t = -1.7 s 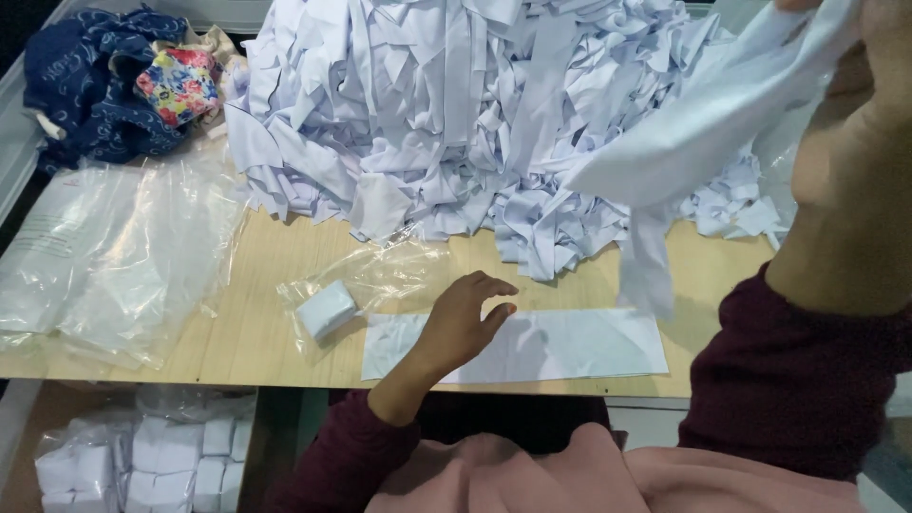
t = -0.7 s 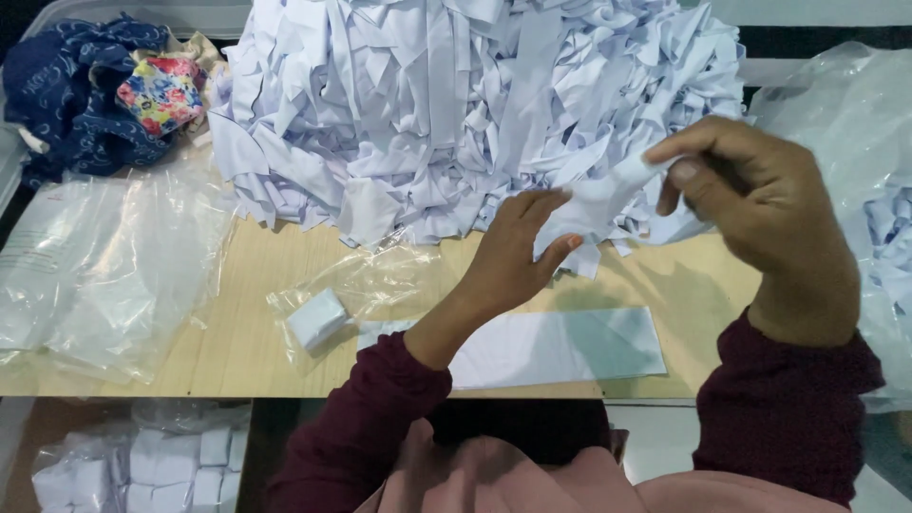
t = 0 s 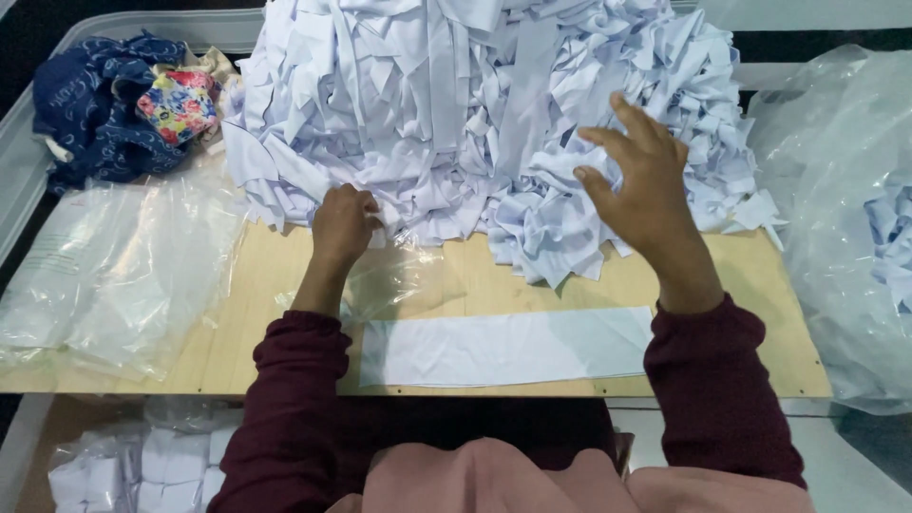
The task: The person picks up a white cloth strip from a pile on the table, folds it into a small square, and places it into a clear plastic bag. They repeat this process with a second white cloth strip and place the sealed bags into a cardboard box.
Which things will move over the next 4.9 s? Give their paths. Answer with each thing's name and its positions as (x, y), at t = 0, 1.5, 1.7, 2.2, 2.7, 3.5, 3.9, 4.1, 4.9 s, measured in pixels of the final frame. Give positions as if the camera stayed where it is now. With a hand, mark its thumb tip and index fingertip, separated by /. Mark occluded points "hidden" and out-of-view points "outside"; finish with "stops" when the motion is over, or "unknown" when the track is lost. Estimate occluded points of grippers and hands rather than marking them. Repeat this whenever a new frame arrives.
white cloth strip: (373, 221) (514, 343) (516, 343) (513, 338) (507, 336) (506, 341) (508, 338) (507, 340) (524, 342)
left hand: (378, 224)/(373, 207) (376, 347)/(397, 327) (379, 353)/(394, 346) (374, 346)/(395, 351) (357, 342)/(357, 334) (373, 343)/(361, 320) (382, 350)/(353, 316) (375, 344)/(349, 318) (399, 338)/(397, 302)
right hand: (583, 169)/(582, 134) (648, 342)/(645, 328) (657, 349)/(653, 339) (626, 328)/(625, 299) (678, 323)/(679, 320) (646, 334)/(657, 338) (656, 332)/(666, 333) (635, 337)/(652, 330) (673, 329)/(665, 306)

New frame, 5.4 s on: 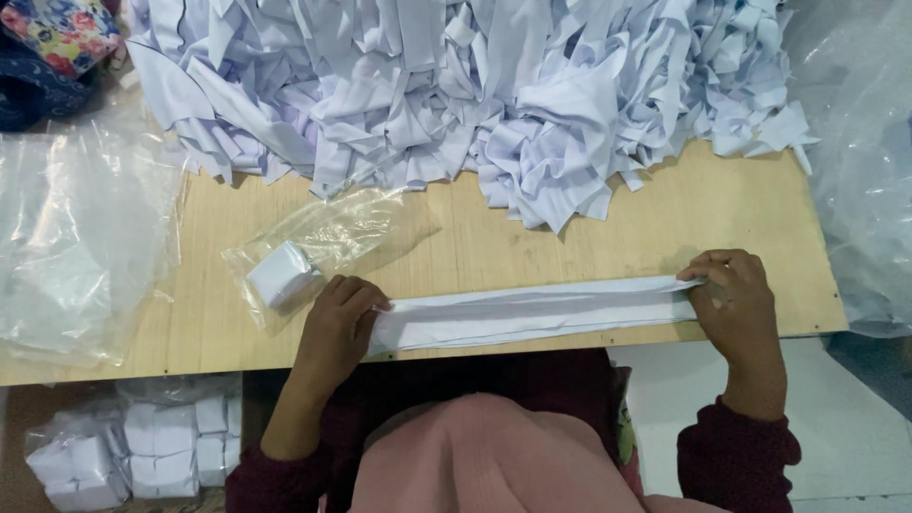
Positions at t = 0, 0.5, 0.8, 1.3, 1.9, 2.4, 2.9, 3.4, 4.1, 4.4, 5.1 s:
layered white cloth strips: (530, 312) (534, 323) (533, 329) (533, 331) (528, 328) (286, 438) (324, 371) (390, 347) (401, 345) (458, 307) (399, 341)
left hand: (373, 307)/(385, 307) (372, 318)/(385, 323) (369, 325)/(385, 330) (397, 354)/(417, 337) (544, 372)/(538, 322) (423, 310)/(433, 303) (386, 317)/(388, 314) (408, 362)/(396, 350) (467, 269)/(480, 294) (490, 279)/(482, 271) (397, 312)/(426, 306)
right hand: (699, 286)/(682, 279) (703, 305)/(689, 298) (712, 307)/(688, 300) (673, 297)/(697, 284) (706, 288)/(720, 282) (475, 304)/(481, 272) (517, 294)/(515, 277) (515, 255)/(505, 226) (455, 346)/(436, 334) (512, 267)/(518, 254) (405, 372)/(409, 337)

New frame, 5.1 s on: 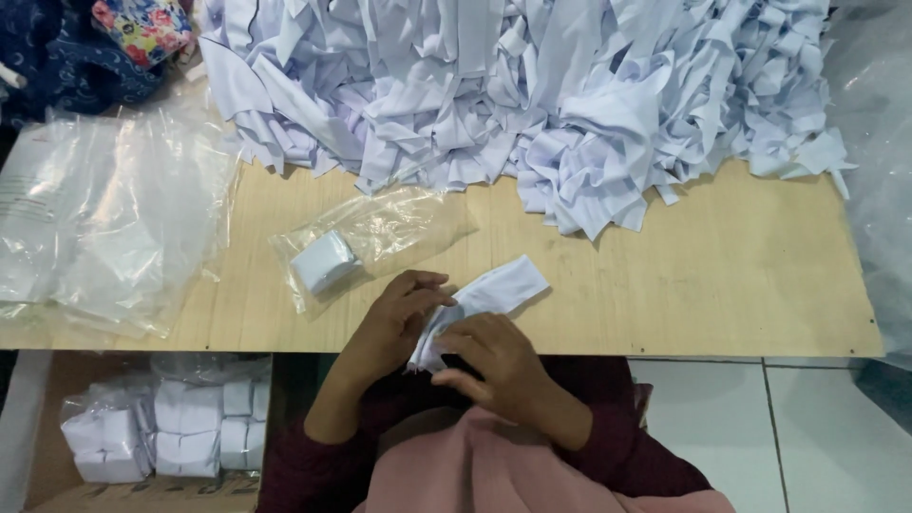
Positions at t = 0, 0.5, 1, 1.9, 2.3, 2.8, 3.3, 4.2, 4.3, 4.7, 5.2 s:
layered white cloth strips: (482, 302) (473, 309) (500, 300) (519, 287) (512, 290) (509, 288) (518, 281) (526, 282) (526, 286) (532, 277) (536, 280)
left hand: (426, 309)/(455, 304) (412, 334)/(411, 323) (450, 312)/(443, 311) (469, 297)/(459, 297) (476, 298)/(478, 296) (475, 262)/(476, 302) (467, 255)/(478, 291) (483, 292)/(485, 287) (486, 298)/(488, 292) (496, 291)/(486, 294) (509, 299)/(510, 286)
right hand: (435, 364)/(440, 331) (532, 274)/(521, 261) (539, 280)/(544, 275) (557, 254)/(562, 250) (452, 343)/(454, 343) (426, 340)/(436, 337) (457, 320)/(460, 320) (560, 267)/(575, 250) (560, 269)/(575, 252) (482, 338)/(501, 303) (531, 305)/(538, 315)

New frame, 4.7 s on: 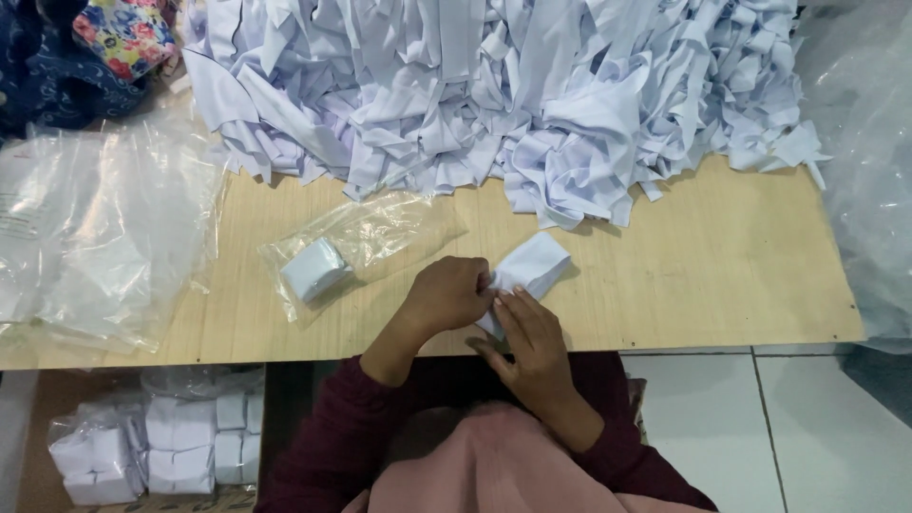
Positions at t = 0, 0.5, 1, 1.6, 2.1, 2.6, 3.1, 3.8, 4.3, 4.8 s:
layered white cloth strips: (524, 276) (528, 279) (535, 277) (531, 277) (516, 296) (520, 292) (520, 292) (512, 315) (513, 315) (519, 295)
left hand: (489, 292)/(479, 295) (502, 298)/(503, 285) (527, 268)/(513, 265) (521, 285)/(513, 270) (479, 322)/(495, 315) (486, 323)/(492, 313) (488, 326)/(493, 321) (479, 364)/(488, 341) (492, 344)/(496, 335) (501, 353)/(493, 332)
right hand: (476, 338)/(494, 303) (524, 304)/(532, 313) (552, 260)/(568, 247) (531, 285)/(541, 270) (494, 357)/(498, 341) (498, 334)/(500, 322) (512, 331)/(511, 306) (482, 389)/(479, 386) (483, 391)/(478, 387) (528, 322)/(528, 314)

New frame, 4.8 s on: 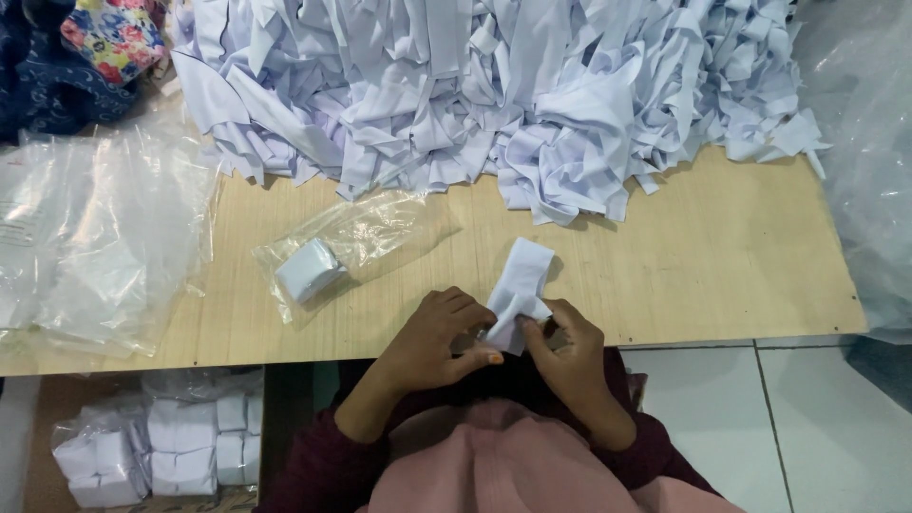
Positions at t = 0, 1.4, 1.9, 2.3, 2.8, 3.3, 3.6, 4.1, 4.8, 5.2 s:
layered white cloth strips: (517, 295) (524, 272) (518, 268) (501, 290) (502, 299) (495, 295) (484, 282) (503, 267) (518, 143) (516, 161)
clear plastic bag with folded cloth: (349, 251) (349, 251) (349, 251) (349, 251) (349, 251) (349, 251) (349, 251) (351, 241) (470, 287) (474, 283)
left hand: (501, 354)/(492, 333) (512, 276)/(504, 261) (518, 278)/(501, 249) (507, 308)/(499, 268) (503, 309)/(501, 295) (493, 302)/(487, 267) (484, 289)/(472, 254) (297, 248)/(281, 233) (452, 239)/(446, 232) (493, 193)/(493, 188)
right hand: (527, 322)/(527, 314) (528, 262)/(533, 257) (521, 271)/(527, 241) (514, 308)/(508, 285) (505, 313)/(502, 303) (505, 307)/(508, 270) (497, 292)/(497, 269) (518, 276)/(523, 255) (526, 148)/(528, 121) (521, 161)/(521, 137)

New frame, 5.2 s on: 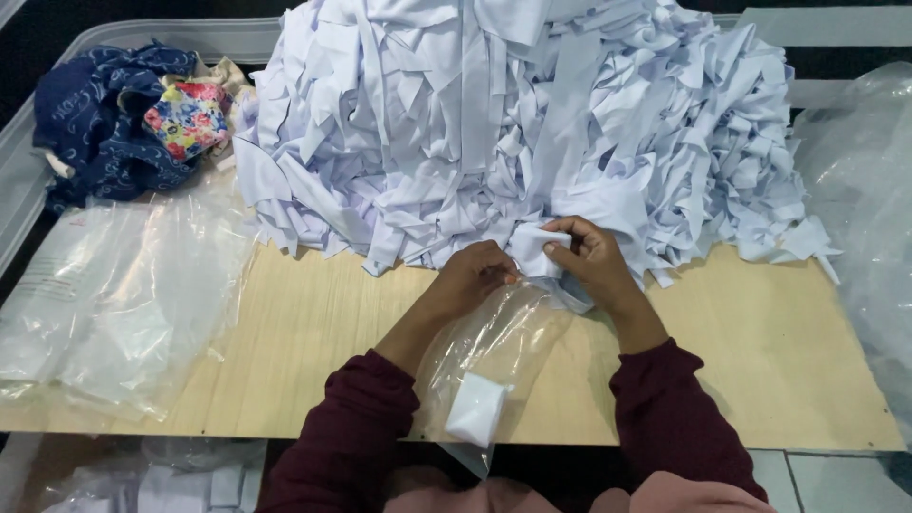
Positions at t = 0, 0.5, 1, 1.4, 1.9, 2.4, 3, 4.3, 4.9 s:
layered white cloth strips: (539, 249) (537, 281) (519, 298) (514, 282) (517, 262) (509, 275) (489, 293) (502, 263) (503, 263)
clear plastic bag with folded cloth: (492, 363) (492, 365) (484, 363) (477, 337) (481, 321) (479, 319) (474, 331) (485, 300) (482, 301)
left hand: (515, 277)/(516, 272) (518, 281)/(512, 260) (516, 270)/(512, 249) (511, 273)/(511, 245) (500, 298)/(510, 255) (501, 263)/(510, 250) (502, 270)/(497, 237) (486, 295)/(481, 274) (487, 281)/(482, 262)
right hand: (543, 250)/(544, 228) (542, 281)/(535, 267) (527, 299)/(514, 284) (527, 293)/(515, 266) (529, 267)/(526, 236) (518, 277)/(513, 252) (499, 292)/(496, 275) (515, 267)/(519, 238) (516, 266)/(518, 238)

